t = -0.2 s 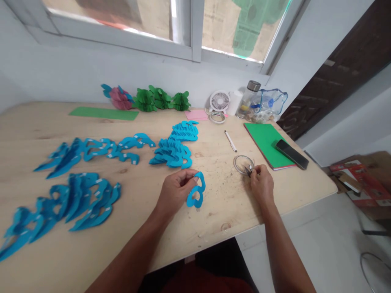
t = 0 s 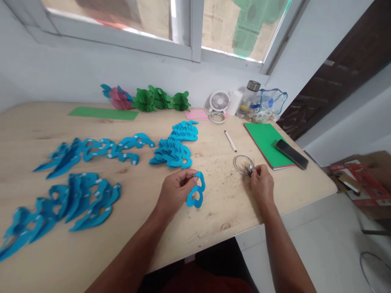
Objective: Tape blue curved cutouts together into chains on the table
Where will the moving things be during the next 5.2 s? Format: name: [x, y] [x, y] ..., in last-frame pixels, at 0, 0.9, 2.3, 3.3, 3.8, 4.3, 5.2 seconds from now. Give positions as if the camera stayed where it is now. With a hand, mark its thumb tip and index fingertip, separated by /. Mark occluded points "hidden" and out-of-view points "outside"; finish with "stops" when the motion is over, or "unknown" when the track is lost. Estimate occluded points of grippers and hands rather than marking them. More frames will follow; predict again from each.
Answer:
left hand: [199, 179]/[200, 181] [199, 179]/[201, 180] [198, 177]/[198, 181] [196, 174]/[198, 183] [196, 174]/[198, 180] [201, 178]/[203, 178] [197, 174]/[199, 171]
right hand: [254, 170]/[253, 172] [257, 167]/[256, 168] [203, 178]/[204, 178] [203, 179]/[203, 178] [203, 179]/[202, 178] [203, 179]/[201, 179] [204, 181]/[203, 185]

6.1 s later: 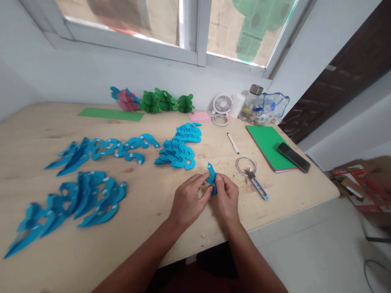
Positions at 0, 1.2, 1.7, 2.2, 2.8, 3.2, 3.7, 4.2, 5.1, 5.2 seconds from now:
left hand: [209, 187]/[214, 176] [207, 182]/[210, 172] [209, 184]/[208, 185] stops
right hand: [217, 177]/[210, 183] [215, 176]/[214, 180] [228, 174]/[226, 176] [256, 169]/[253, 169] [253, 170]/[251, 170] [253, 170]/[251, 170] [254, 173]/[251, 173] [254, 173]/[252, 174] stops

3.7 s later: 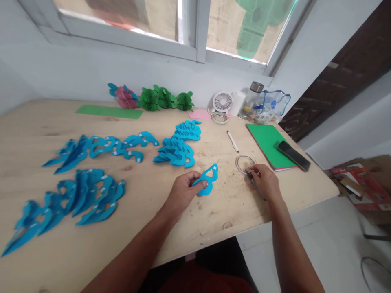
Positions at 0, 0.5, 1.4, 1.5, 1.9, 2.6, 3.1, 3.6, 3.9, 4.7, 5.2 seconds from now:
blue curved paper cutout: [207, 180] [207, 180] [207, 179] [207, 179] [207, 179] [207, 179] [207, 179] [207, 179] [206, 178] [205, 175] [199, 170]
left hand: [208, 182]/[206, 185] [208, 183]/[206, 185] [208, 183]/[206, 185] [208, 183]/[206, 184] [207, 182]/[206, 185] [207, 182]/[206, 185] [209, 182]/[206, 185] [208, 182]/[206, 184] [208, 182]/[206, 185] [206, 178]/[203, 180] [202, 173]/[201, 172]
right hand: [253, 172]/[251, 171] [254, 172]/[252, 172] [254, 174]/[254, 173] [254, 174]/[254, 173] [254, 172]/[252, 172] [254, 172]/[252, 174] [255, 172]/[253, 174] [256, 171]/[255, 172] [257, 170]/[256, 172] [234, 177]/[233, 179] [208, 181]/[205, 182]

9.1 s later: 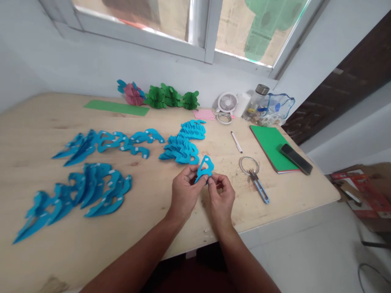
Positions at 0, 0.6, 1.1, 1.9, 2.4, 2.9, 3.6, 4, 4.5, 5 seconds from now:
right hand: [211, 179]/[210, 179] [212, 178]/[210, 180] [212, 178]/[210, 181] [212, 178]/[213, 178] [213, 179]/[213, 180] [256, 175]/[254, 174] [256, 173]/[255, 176] [256, 172]/[255, 176] [257, 173]/[256, 176] [256, 171]/[255, 173]

